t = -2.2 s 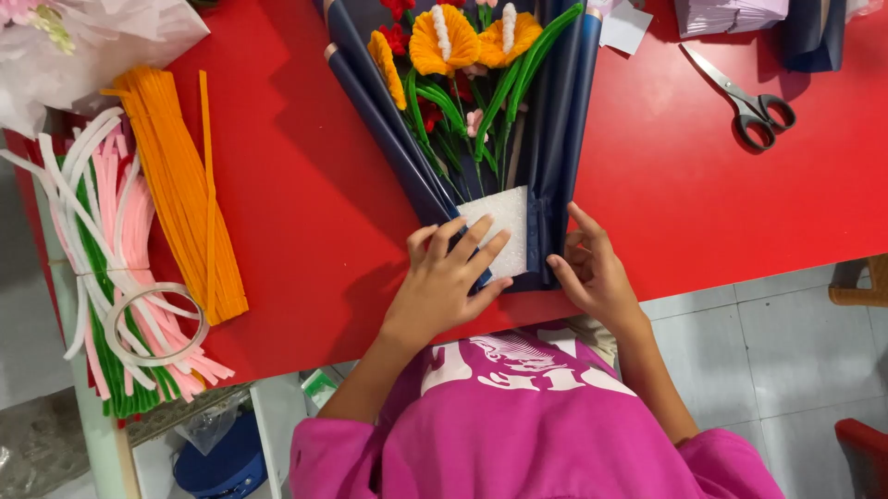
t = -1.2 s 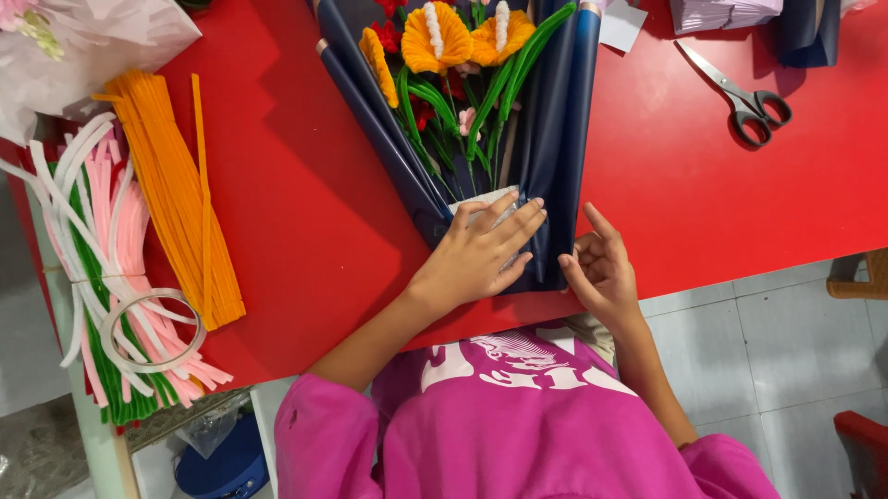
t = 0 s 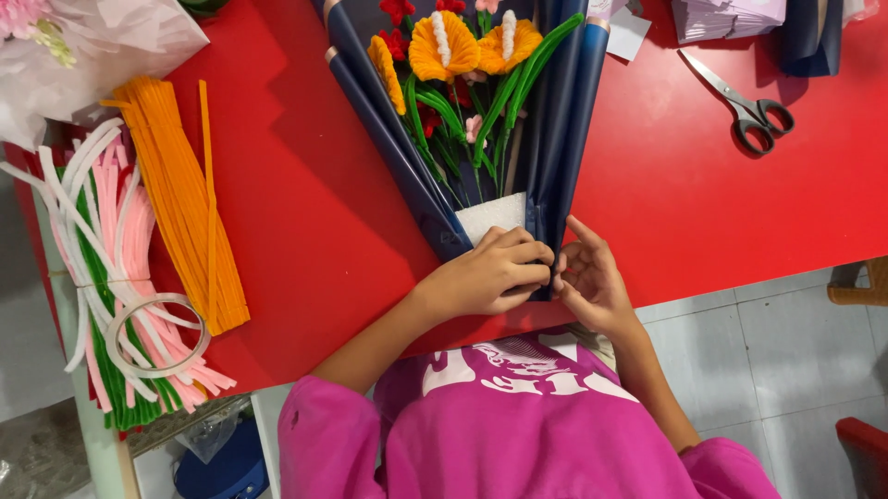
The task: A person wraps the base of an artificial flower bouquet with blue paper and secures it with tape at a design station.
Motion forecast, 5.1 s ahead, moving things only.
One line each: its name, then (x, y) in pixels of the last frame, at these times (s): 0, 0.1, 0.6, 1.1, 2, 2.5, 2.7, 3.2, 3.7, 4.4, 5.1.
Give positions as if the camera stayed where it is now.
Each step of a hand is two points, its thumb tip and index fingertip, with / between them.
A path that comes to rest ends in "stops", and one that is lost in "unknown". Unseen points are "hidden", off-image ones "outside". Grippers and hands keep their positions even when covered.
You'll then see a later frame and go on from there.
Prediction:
left hand: (540, 290)/(550, 282) (537, 288)/(545, 283) (533, 268)/(552, 237) (535, 269)/(543, 207) (533, 276)/(544, 224) (530, 274)/(543, 231) (532, 278)/(545, 220) (532, 278)/(547, 248) (533, 270)/(539, 250) (536, 274)/(542, 242) (542, 268)/(545, 232)
right hand: (555, 282)/(571, 218) (553, 278)/(566, 220) (551, 268)/(564, 220) (530, 324)/(549, 236) (530, 305)/(542, 244) (540, 279)/(541, 256) (541, 273)/(545, 251) (542, 275)/(544, 257) (537, 299)/(548, 267) (553, 228)/(573, 173) (564, 240)/(572, 191)

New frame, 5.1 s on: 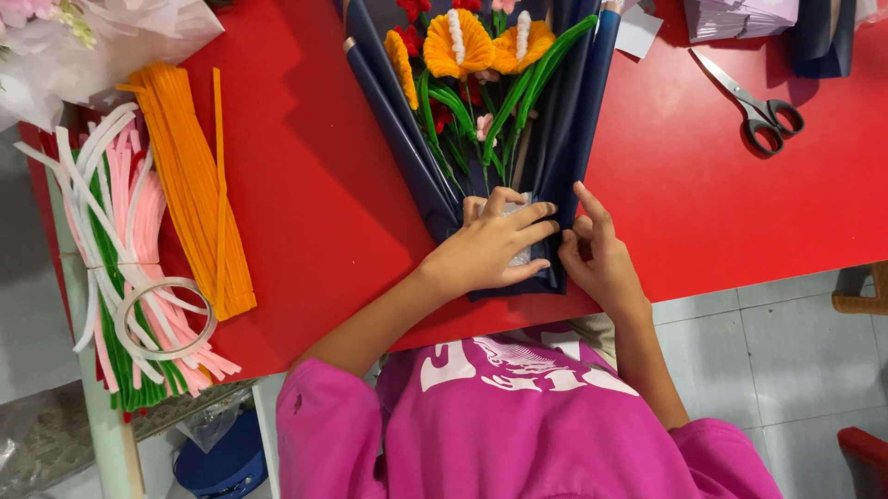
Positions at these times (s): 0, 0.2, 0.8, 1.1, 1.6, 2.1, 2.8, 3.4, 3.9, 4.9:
left hand: (549, 263)/(553, 228) (548, 263)/(554, 226) (544, 262)/(563, 240) (538, 259)/(559, 245) (533, 258)/(559, 239) (534, 257)/(563, 239) (526, 250)/(561, 223) (536, 264)/(558, 240) stops
right hand: (572, 237)/(582, 188) (564, 236)/(576, 188) (555, 271)/(578, 218) (556, 292)/(581, 233) (550, 297)/(560, 250) (547, 282)/(555, 233) (589, 264)/(583, 225) outside outside outside

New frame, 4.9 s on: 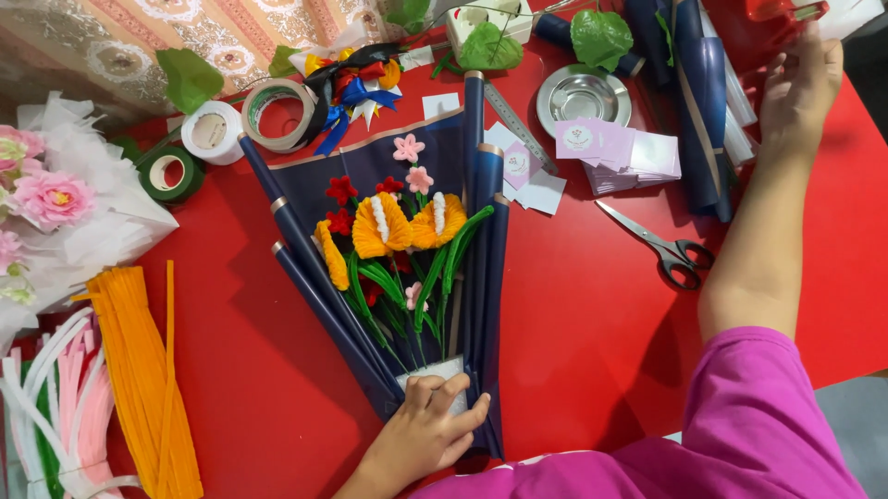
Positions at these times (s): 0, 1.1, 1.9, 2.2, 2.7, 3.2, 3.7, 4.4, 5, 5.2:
flower bouquet wrapped in navy blue paper: (407, 284) (408, 285) (405, 291) (402, 295) (400, 308) (404, 302) (403, 306) (400, 314) stops
strip of clear tape: hidden (805, 25) (868, 53) (833, 170) (511, 432) (453, 438) (456, 440) (451, 429) (473, 425) (467, 419)
left hand: (468, 425)/(484, 403) (469, 429)/(484, 405) (466, 430)/(484, 408) (460, 423)/(482, 402) (445, 404)/(478, 405) (454, 393)/(472, 391) (463, 406)/(469, 397) (455, 409)/(463, 407) (461, 416)/(468, 410) (462, 419)/(470, 411)
right hand: (813, 21)/(811, 49) (802, 29)/(813, 42) outside/(848, 60) (836, 180)/(812, 196) (519, 438)/(510, 434) (458, 452)/(463, 448) (464, 466)/(468, 462) (458, 434)/(459, 430) (479, 433)/(485, 438) (477, 425)/(477, 424)

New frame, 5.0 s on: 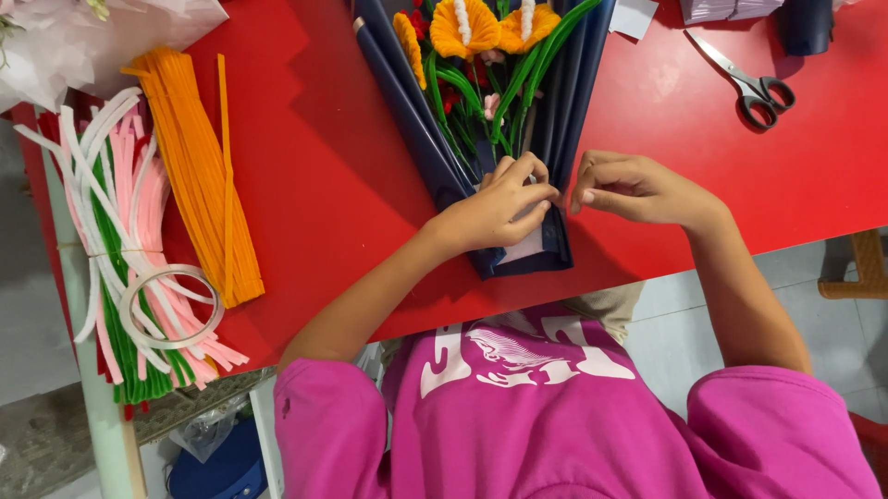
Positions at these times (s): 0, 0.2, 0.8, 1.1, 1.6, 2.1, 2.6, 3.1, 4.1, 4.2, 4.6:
strip of clear tape: (572, 198) (566, 192) (573, 186) (563, 197) (557, 206) (556, 208) (571, 197) (570, 203) (589, 221) stops
left hand: (547, 207)/(552, 205) (547, 211)/(554, 206) (549, 201)/(560, 194) (549, 195)/(561, 190) (556, 206)/(553, 199) (550, 206)/(552, 207) (558, 203)/(563, 202) (545, 212)/(568, 197) (549, 212)/(567, 205) (547, 214)/(571, 209) (548, 214)/(562, 206)
right hand: (579, 203)/(581, 213) (580, 193)/(574, 201) (565, 223)/(569, 187) (564, 222)/(557, 205) (567, 220)/(553, 216) (569, 218)/(553, 216) (574, 223)/(568, 207) (562, 229)/(561, 218) (572, 274)/(580, 230) (570, 271)/(578, 227) (599, 239)/(591, 228)

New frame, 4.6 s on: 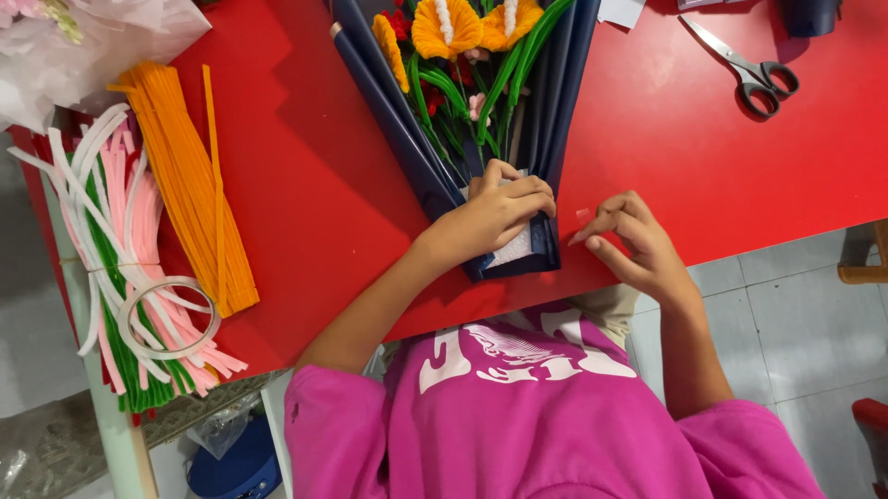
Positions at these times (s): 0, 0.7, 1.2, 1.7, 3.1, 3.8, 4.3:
strip of clear tape: (580, 219) (545, 224) (544, 227) (550, 227) (549, 230) stops
left hand: (537, 215)/(551, 207) (545, 225)/(555, 205) (543, 234)/(556, 198) (547, 236)/(557, 197) (545, 238)/(555, 207) stops
right hand: (587, 242)/(578, 231) (546, 234)/(563, 226) (555, 234)/(565, 226) (600, 223)/(563, 224) (567, 227)/(563, 212) (556, 230)/(560, 209) (566, 232)/(569, 217)

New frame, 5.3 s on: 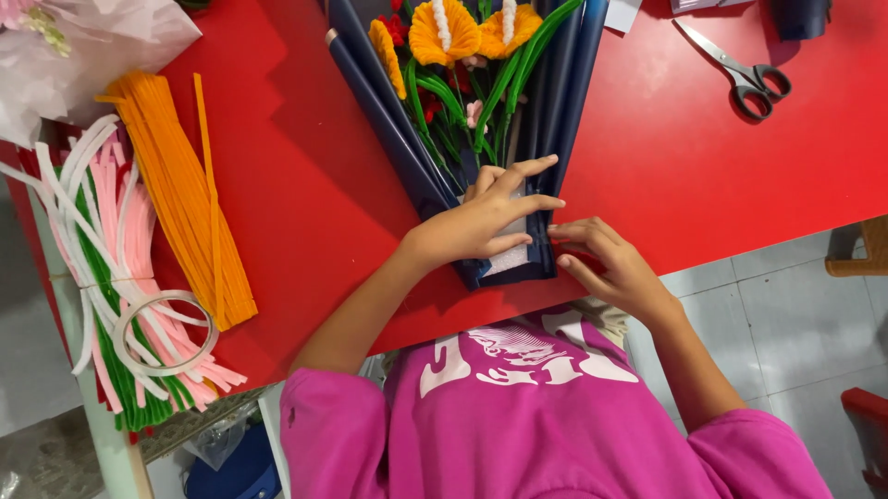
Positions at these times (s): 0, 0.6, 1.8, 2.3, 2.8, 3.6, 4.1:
flower bouquet wrapped in navy blue paper: (473, 108) (475, 109) (479, 100) (479, 96) stops
left hand: (536, 243)/(561, 204) (531, 246)/(551, 207) (534, 245)/(552, 228) (535, 237)/(555, 223) stops
right hand: (561, 258)/(555, 236) (556, 256)/(548, 223) outside outside outside outside outside

